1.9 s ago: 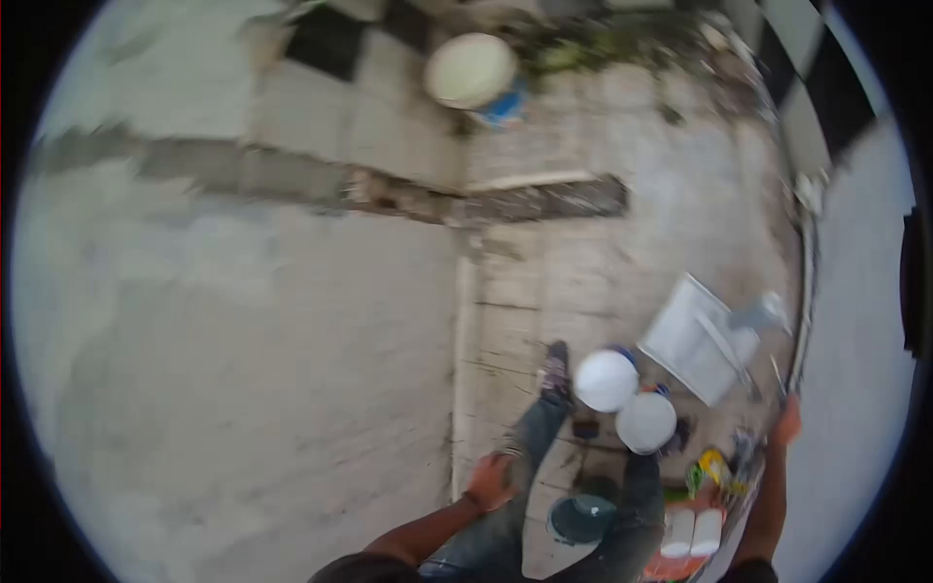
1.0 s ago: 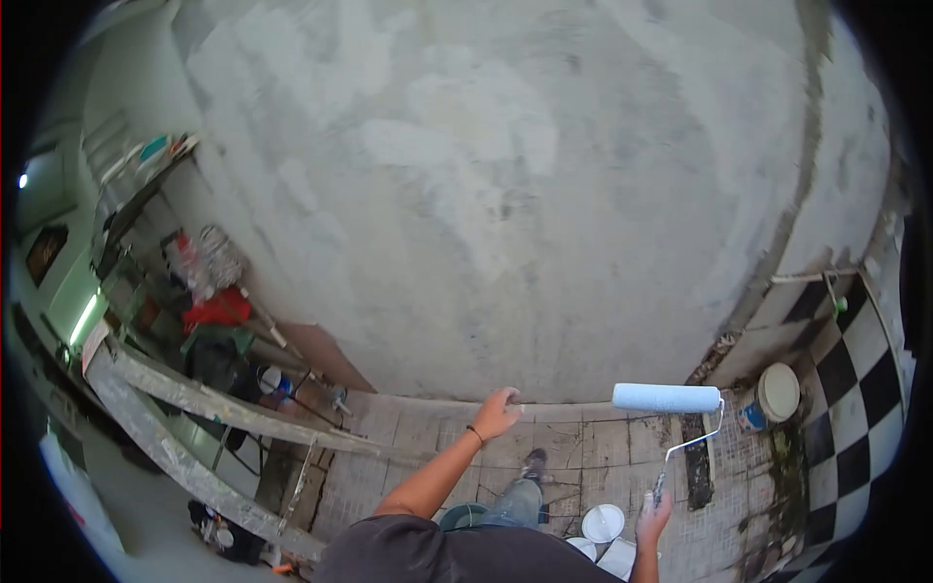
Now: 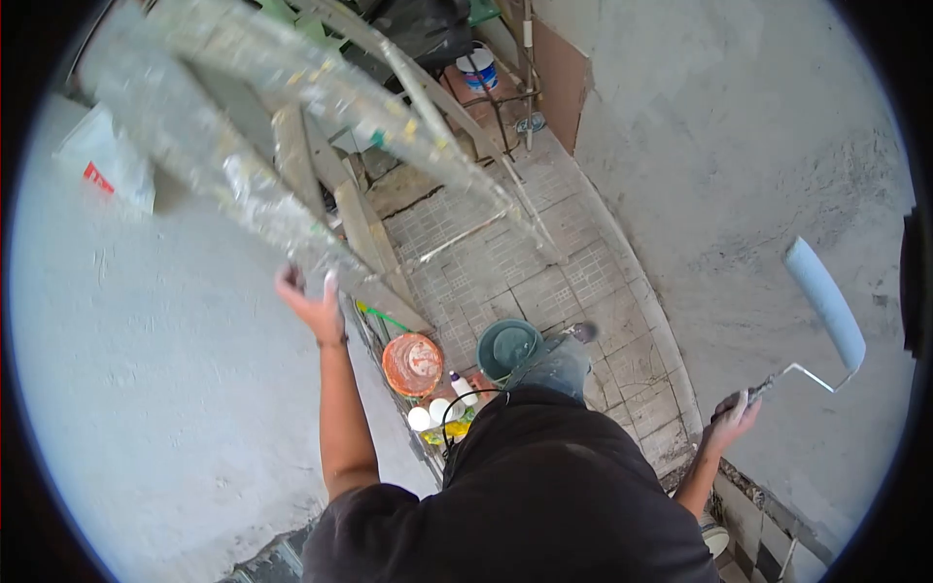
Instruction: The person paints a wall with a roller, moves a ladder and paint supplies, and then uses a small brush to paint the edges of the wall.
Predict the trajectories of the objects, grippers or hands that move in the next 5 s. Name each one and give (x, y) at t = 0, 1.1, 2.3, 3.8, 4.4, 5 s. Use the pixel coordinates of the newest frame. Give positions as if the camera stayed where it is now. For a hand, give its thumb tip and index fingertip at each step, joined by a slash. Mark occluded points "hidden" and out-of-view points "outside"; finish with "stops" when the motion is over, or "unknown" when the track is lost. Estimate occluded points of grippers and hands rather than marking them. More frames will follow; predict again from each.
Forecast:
light blue paint roller: (827, 309) (774, 329) (623, 100) outside hidden hidden
left hand: (333, 270)/(294, 269) (333, 251)/(271, 241) (600, 136)/(588, 146) (612, 27)/(602, 35) unknown
right hand: (750, 392)/(746, 394) (699, 416)/(696, 418) (683, 312)/(690, 304) (682, 287)/(691, 285) (688, 254)/(696, 252) (683, 268)/(691, 267)

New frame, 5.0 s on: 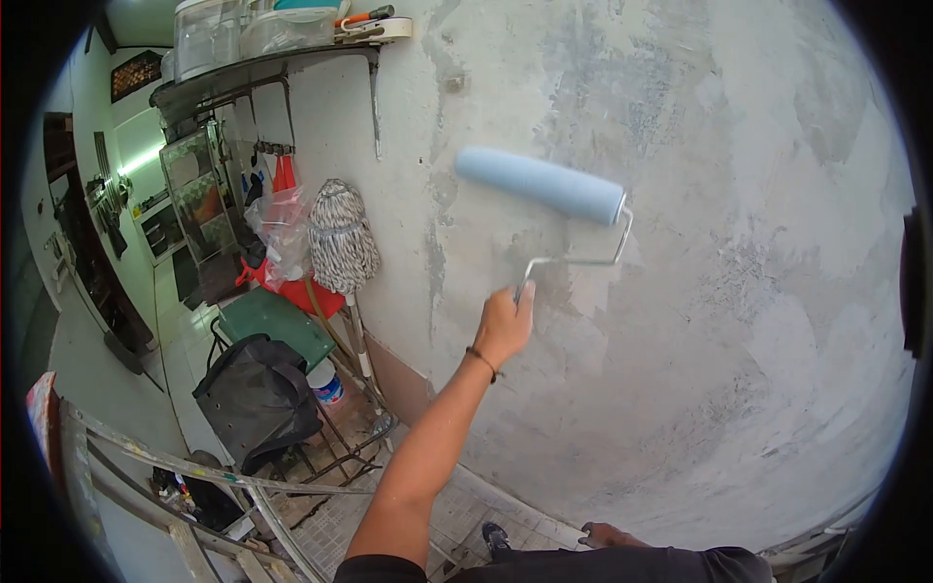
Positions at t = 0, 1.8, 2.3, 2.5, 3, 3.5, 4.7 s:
light blue paint roller: (544, 189) (501, 108) outside (500, 11) (481, 253) (497, 156) (539, 247)
left hand: (532, 283)/(522, 305) (487, 204)/(478, 238) (506, 15)/(498, 42) (499, 109)/(491, 139) (464, 323)/(455, 346) (483, 244)/(471, 275) (535, 330)/(523, 354)

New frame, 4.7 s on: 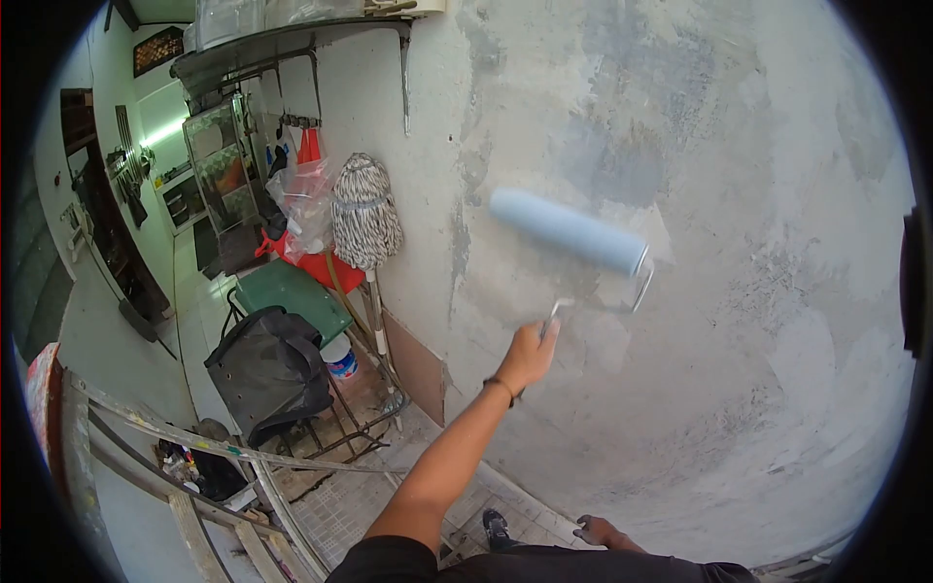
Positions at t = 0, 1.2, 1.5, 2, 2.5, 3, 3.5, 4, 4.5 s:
light blue paint roller: (569, 235) (546, 230) (541, 211) (535, 198) (538, 108) (574, 89) (616, 27) (591, 168) (608, 64)
left hand: (558, 321)/(543, 344) (529, 310)/(515, 334) (528, 298)/(517, 321) (522, 283)/(514, 304) (520, 202)/(509, 237) (570, 208)/(560, 244) (613, 140)/(599, 183) (578, 270)/(565, 296) (592, 175)/(578, 213)

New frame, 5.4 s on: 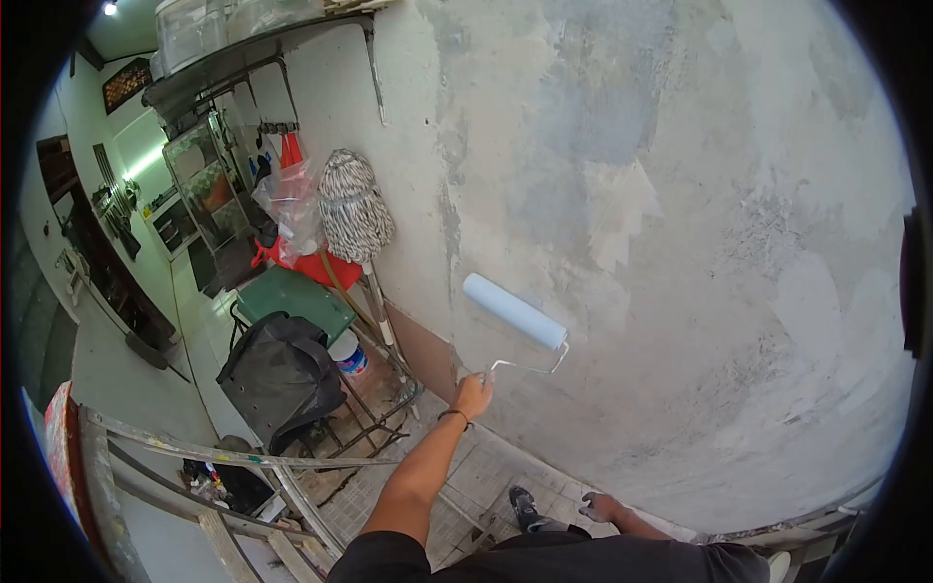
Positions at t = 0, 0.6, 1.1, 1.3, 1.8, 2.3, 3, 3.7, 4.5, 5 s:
light blue paint roller: (516, 313) (508, 328) (501, 356) (498, 363) (502, 307) (618, 330) (672, 275) (788, 293) hidden hidden
left hand: (492, 375)/(485, 383) (486, 379)/(480, 389) (480, 404)/(475, 411) (475, 410)/(472, 415) (479, 361)/(471, 375) (606, 404)/(593, 413) (670, 374)/(655, 384) (747, 457)/(745, 437) (794, 462)/(797, 440) unknown
right hand: (580, 512)/(586, 500) (598, 513)/(603, 503) (600, 487)/(602, 478) (599, 486)/(602, 476) (588, 481)/(590, 470) (579, 464)/(574, 453) (645, 402)/(625, 400) (725, 455)/(717, 440) unknown

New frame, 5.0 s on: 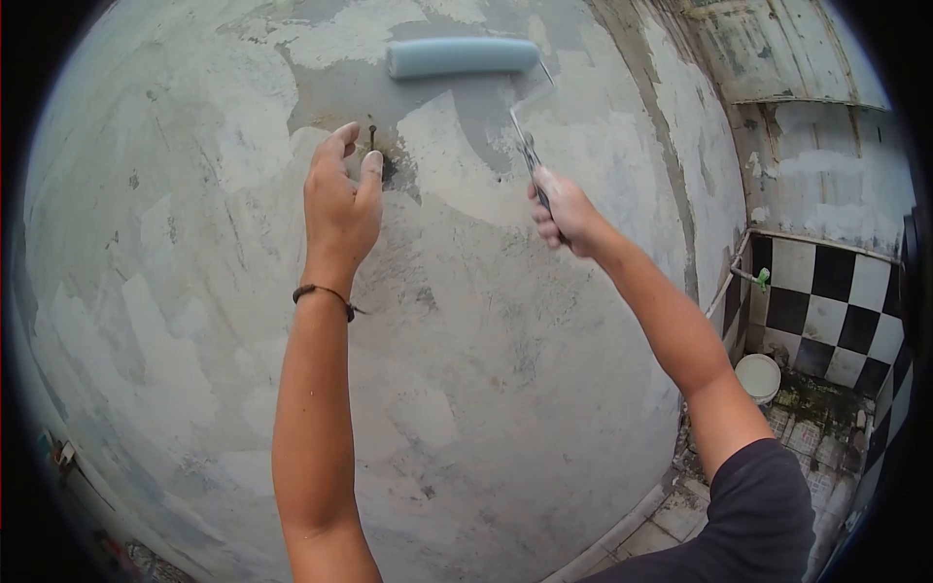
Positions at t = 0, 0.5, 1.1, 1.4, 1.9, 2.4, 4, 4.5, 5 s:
light blue paint roller: (465, 61) (451, 54) (430, 30) (437, 52) (423, 25) (607, 76) hidden hidden (798, 498)
left hand: (374, 154)/(355, 129) (406, 150)/(376, 119) (408, 149)/(379, 121) (409, 156)/(377, 122) (405, 165)/(372, 123) (405, 169)/(368, 120) (683, 293)/(683, 272) (745, 511)/(743, 508) (734, 531)/(731, 527)
right hand: (538, 170)/(537, 196) (546, 150)/(554, 175) (520, 117)/(528, 149) (524, 151)/(533, 180) (521, 109)/(526, 141) (683, 270)/(684, 288) outside unknown

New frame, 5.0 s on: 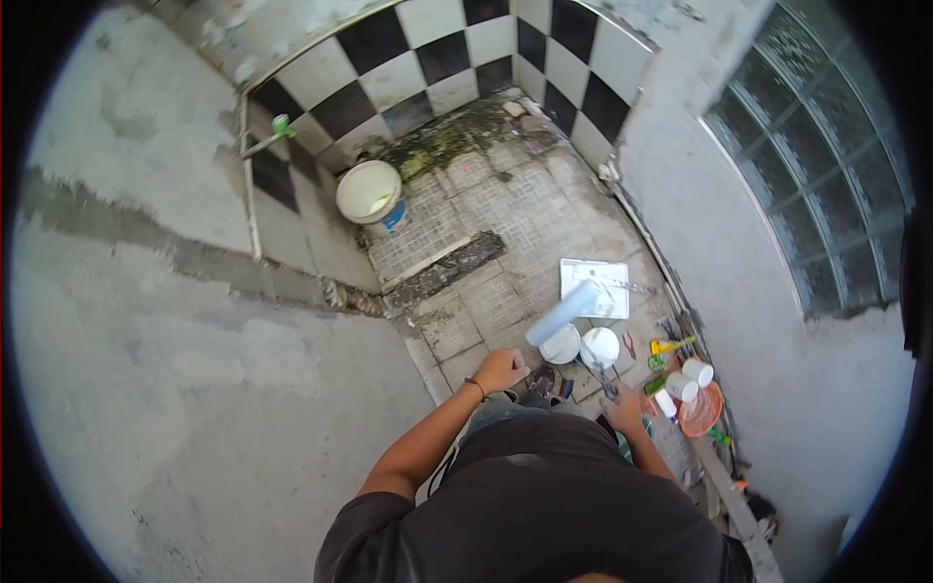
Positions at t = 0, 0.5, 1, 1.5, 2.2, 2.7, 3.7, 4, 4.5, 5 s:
light blue paint roller: (564, 315) (598, 318) (661, 429) (687, 464) (693, 406) stops
left hand: (527, 370)/(518, 368) (551, 372)/(544, 366) (570, 328)/(569, 320) (561, 322)/(558, 313) (626, 389)/(620, 383) (610, 369)/(607, 363) (691, 551)/(697, 549) outside outside (653, 531)/(668, 526)
right hand: (605, 400)/(612, 393) (623, 416)/(627, 414) (629, 454)/(622, 457) (662, 480)/(657, 486) (689, 421)/(687, 426) (687, 434)/(687, 441) (517, 542)/(506, 541) (554, 580)/(547, 579) outside (593, 580)/(593, 579)

